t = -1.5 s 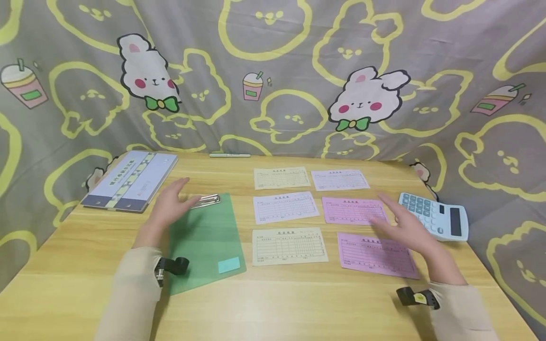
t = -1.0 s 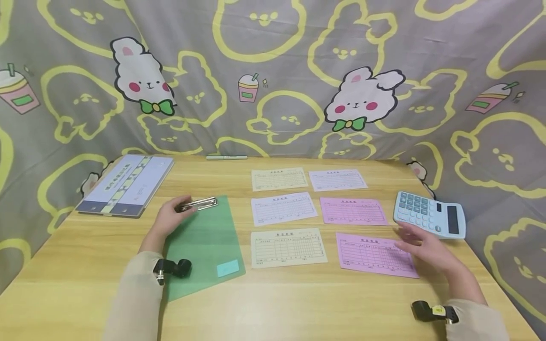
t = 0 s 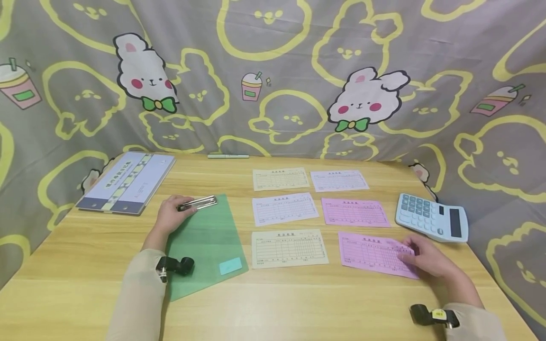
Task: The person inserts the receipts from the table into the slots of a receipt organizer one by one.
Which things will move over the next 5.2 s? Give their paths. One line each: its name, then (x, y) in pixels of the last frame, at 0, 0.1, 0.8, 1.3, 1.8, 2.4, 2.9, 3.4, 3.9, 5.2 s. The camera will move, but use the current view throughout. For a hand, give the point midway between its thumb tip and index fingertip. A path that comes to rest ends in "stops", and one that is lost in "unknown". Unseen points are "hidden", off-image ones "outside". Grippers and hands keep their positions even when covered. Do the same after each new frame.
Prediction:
pink receipt: (377, 254) (377, 254) (384, 253) (387, 250) (389, 239) (334, 201) (261, 195) (206, 204) (193, 216) (194, 220)
right hand: (402, 254) (402, 253) (408, 252) (413, 236) (414, 236) (364, 194) (289, 189) (239, 194) (221, 207) (224, 217)

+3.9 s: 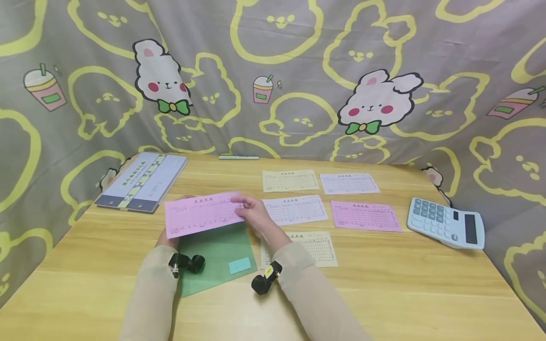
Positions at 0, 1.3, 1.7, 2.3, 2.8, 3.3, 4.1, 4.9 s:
pink receipt: (205, 214) (207, 219) (209, 220) (212, 235) (212, 232) (213, 231) (211, 218) (212, 216)
right hand: (231, 207) (234, 216) (235, 218) (236, 217) (239, 214) (238, 214) (233, 207) (232, 212)

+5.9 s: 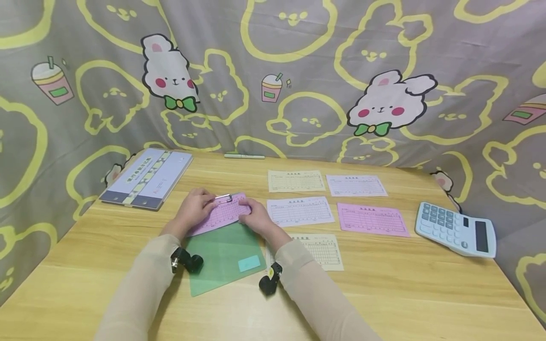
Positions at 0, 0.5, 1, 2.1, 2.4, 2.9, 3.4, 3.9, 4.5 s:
right hand: (238, 211) (243, 202) (272, 193) (338, 232) (336, 238) (334, 240) stops

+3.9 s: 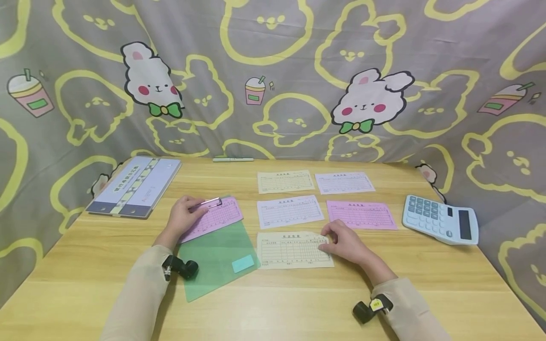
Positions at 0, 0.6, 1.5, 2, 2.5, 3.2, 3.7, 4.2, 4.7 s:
pale yellow receipt: (295, 250) (298, 251) (299, 248) (299, 248) (288, 227) (225, 222) (202, 227) (200, 231) (200, 233)
right hand: (322, 244) (322, 241) (324, 240) (328, 240) (319, 218) (260, 209) (237, 214) (232, 217) (232, 219)

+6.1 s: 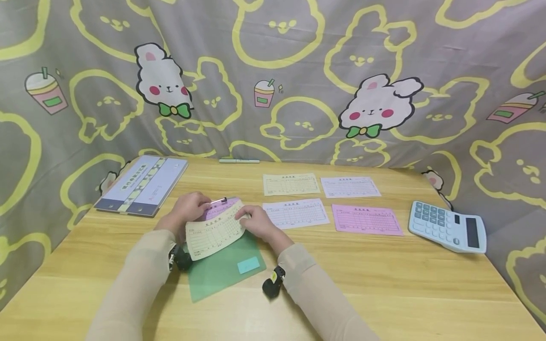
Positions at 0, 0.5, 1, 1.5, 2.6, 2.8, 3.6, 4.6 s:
pale yellow receipt: (216, 233) (214, 225) (215, 223) (214, 223) (215, 219) stops
right hand: (238, 223) (237, 218) (237, 219) (235, 218) (234, 214) (234, 214) (234, 213) (294, 197)

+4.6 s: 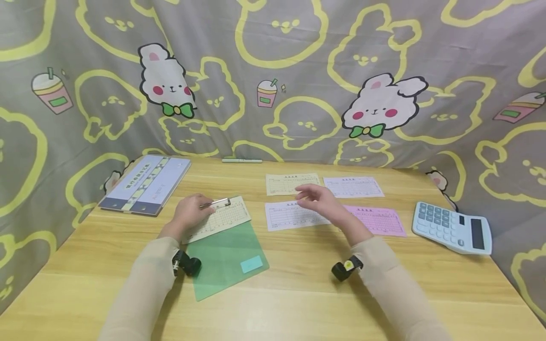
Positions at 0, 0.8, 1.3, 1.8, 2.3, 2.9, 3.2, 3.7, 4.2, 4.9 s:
pink receipt: (376, 221) (376, 221) (376, 221) (376, 221) (369, 221) (367, 221) (368, 221) (368, 222) (375, 221) (373, 210)
right hand: (297, 197) (353, 195) (387, 199) (394, 209) (391, 215) (389, 220) (390, 221) (396, 215) (402, 221) (402, 209)

